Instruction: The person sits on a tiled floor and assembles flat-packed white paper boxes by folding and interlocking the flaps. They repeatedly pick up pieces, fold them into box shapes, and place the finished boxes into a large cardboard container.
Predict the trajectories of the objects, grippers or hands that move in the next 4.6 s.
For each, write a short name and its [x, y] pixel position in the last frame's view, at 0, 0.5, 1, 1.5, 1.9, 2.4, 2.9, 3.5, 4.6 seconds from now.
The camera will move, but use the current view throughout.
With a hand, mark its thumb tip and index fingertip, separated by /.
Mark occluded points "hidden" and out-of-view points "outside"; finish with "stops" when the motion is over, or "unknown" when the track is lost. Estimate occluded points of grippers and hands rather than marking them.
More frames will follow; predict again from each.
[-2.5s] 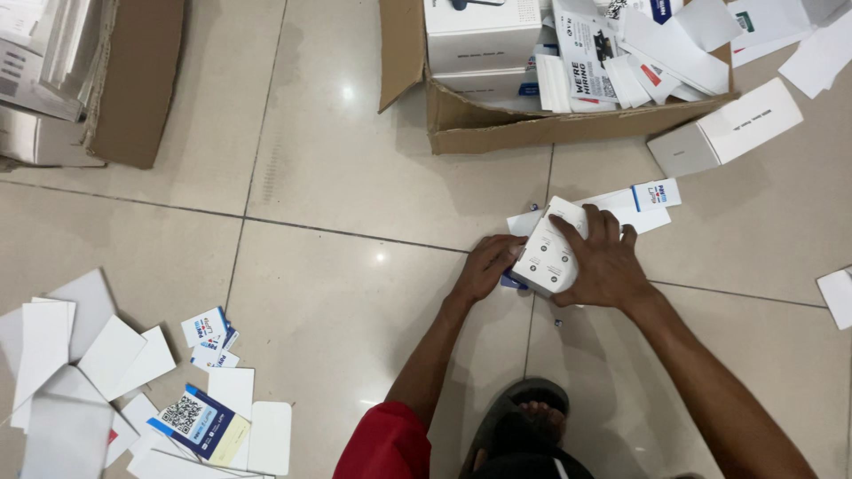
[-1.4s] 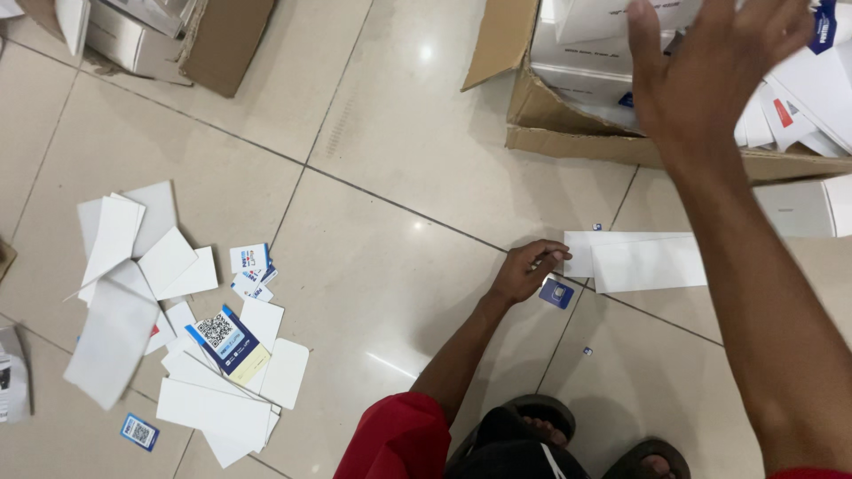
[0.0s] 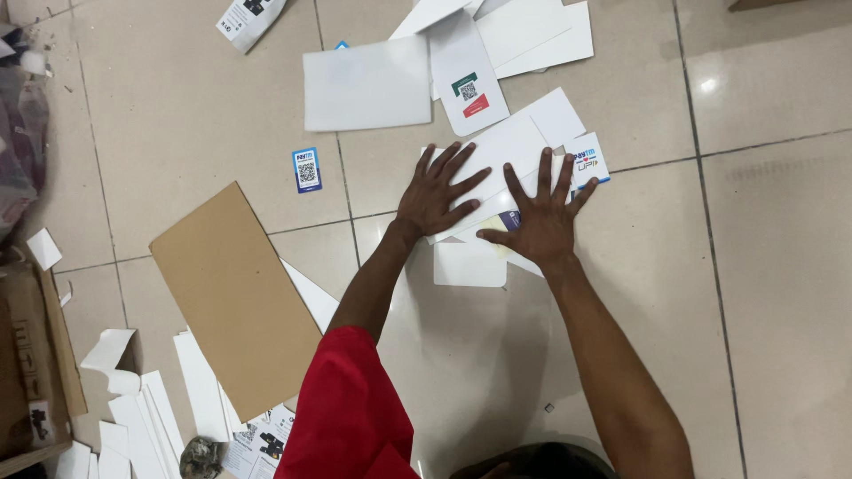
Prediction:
stack of white paper sheets: [490, 166] [486, 238] [547, 275] [726, 326] [821, 382] outside [833, 416] outside outside
folded white card with green and red QR label: [465, 80] [462, 142] [497, 174] [684, 215] [756, 263] [784, 272] [752, 255] stops
bunch of white paper strips: [526, 33] [526, 33] [526, 33] [795, 128] outside outside stops
white foam sheet: [366, 85] [347, 148] [391, 164] [595, 155] [684, 197] [698, 204] stops
small white rounded card: [470, 263] [470, 263] [488, 336] [625, 362] [693, 395] hidden hidden hidden hidden
Paytm UPI sticker: [586, 160] [580, 228] [627, 269] [808, 344] outside outside stops
left hand: [477, 204]/[480, 159] [450, 139]/[404, 68] [497, 185]/[471, 99] [695, 232]/[716, 134] [790, 292]/[815, 197] [797, 394]/[812, 342] [803, 391]/[796, 358] outside [802, 418]/[840, 427]
right hand: [478, 235]/[508, 162] [470, 291]/[501, 227] [506, 306]/[541, 258] [659, 340]/[719, 307] [736, 386]/[821, 375] [788, 421]/[787, 419] [803, 418]/[799, 404] outside outside

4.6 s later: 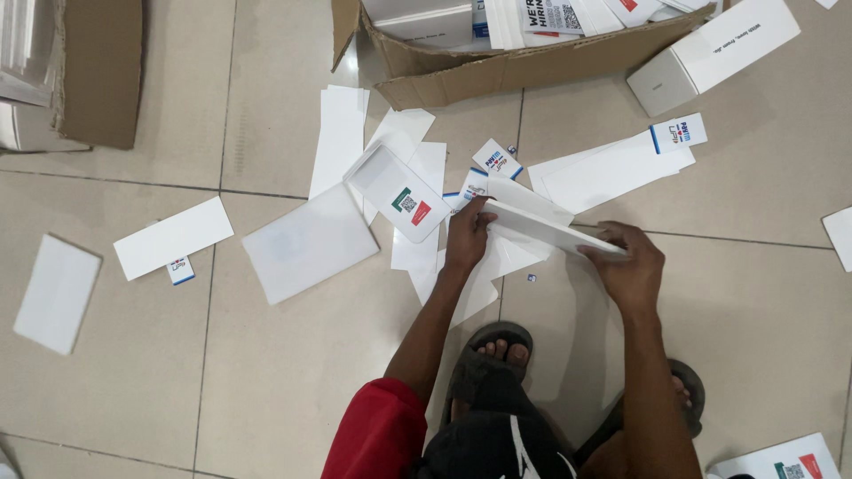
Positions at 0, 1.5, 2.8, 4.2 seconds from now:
stack of white paper sheets: [552, 229] [542, 13] [511, 22] [511, 22]
folded white card with green and red QR label: [398, 194] [398, 194] [409, 200] [459, 187]
bunch of white paper strips: [339, 137] [339, 137] [345, 119] [420, 139]
translucent white sheet: hidden [525, 207] [525, 207] [472, 233]
left hand: [485, 217]/[493, 195] [458, 39]/[444, 12] [369, 135]/[331, 133] [433, 190]/[394, 183]
right hand: [584, 248]/[606, 225] [590, 3]/outside [609, 109]/[623, 93] [455, 191]/[476, 178]

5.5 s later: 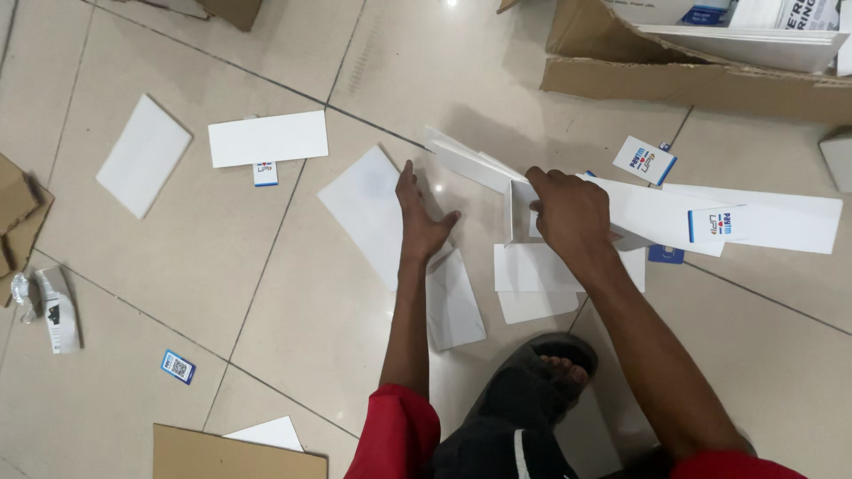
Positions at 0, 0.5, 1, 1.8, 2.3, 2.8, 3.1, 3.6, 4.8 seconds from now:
folded white card with green and red QR label: [539, 206] [559, 209] [589, 216] [624, 207] outside outside outside outside outside
bunch of white paper strips: [499, 173] [553, 195] [592, 207] [624, 189] outside outside outside hidden hidden
long white paper strips: [719, 218] [719, 218] [719, 218] [719, 218] [719, 218] [719, 218] [719, 218] [719, 218] [584, 164]
left hand: [463, 213]/[408, 161] [477, 219]/[490, 158] [536, 250]/[520, 177] [571, 226]/[540, 161] [713, 22]/outside [662, 26]/outside [649, 24]/outside [589, 181]/[565, 118] [568, 220]/[550, 163]
right hand: [535, 207]/[539, 189] [530, 198]/[534, 186] [550, 207]/[561, 180] [667, 210]/[702, 203] outside [817, 38]/outside [821, 40]/outside [835, 149]/[834, 132] [587, 221]/[633, 168]

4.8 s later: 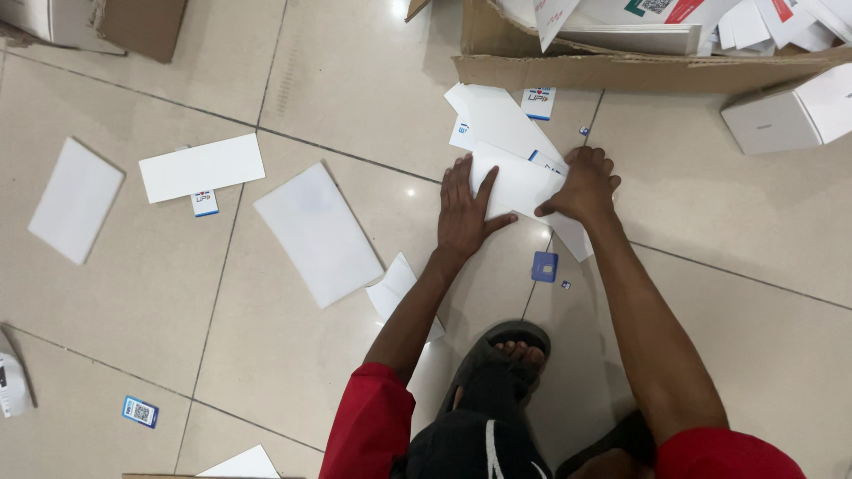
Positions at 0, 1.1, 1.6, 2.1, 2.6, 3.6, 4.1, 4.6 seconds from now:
long white paper strips: [522, 162] [568, 199] [565, 214] [571, 207] [595, 207] outside outside outside
small white rounded card: hidden [465, 197] [395, 242] stops
left hand: [517, 218]/[491, 166] [483, 219]/[449, 162] [471, 127]/[462, 108] [497, 216]/[472, 170] [522, 203]/[520, 198] [576, 158]/[570, 161] [582, 162]/[576, 166] [587, 160]/[580, 165]
right hand: [537, 216]/[572, 160] [576, 221]/[587, 180] [577, 223]/[574, 199] [594, 209]/[587, 194] [630, 213]/[675, 184] outside outside outside

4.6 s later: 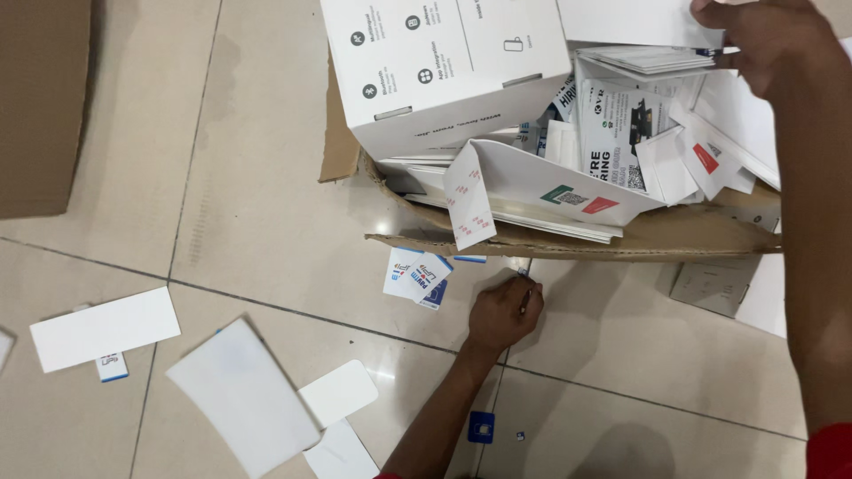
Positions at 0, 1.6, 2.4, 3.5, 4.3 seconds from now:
white foam sheet: [244, 397] [244, 397] [244, 422] [394, 345] [451, 392]
small white rounded card: [338, 392] [338, 392] [338, 392] [446, 382] [450, 434]
translucent white sheet: [342, 452] [342, 452] [342, 452] [390, 456] [351, 456]
left hand: [538, 288]/[531, 292] [541, 275]/[535, 279] [306, 419]/[263, 416] [378, 373]/[340, 325] [415, 431]/[423, 391]
right hand: [702, 9]/[712, 3] [755, 80]/[792, 20] [539, 376]/[561, 340] [469, 391]/[466, 341] [474, 407]/[466, 391]

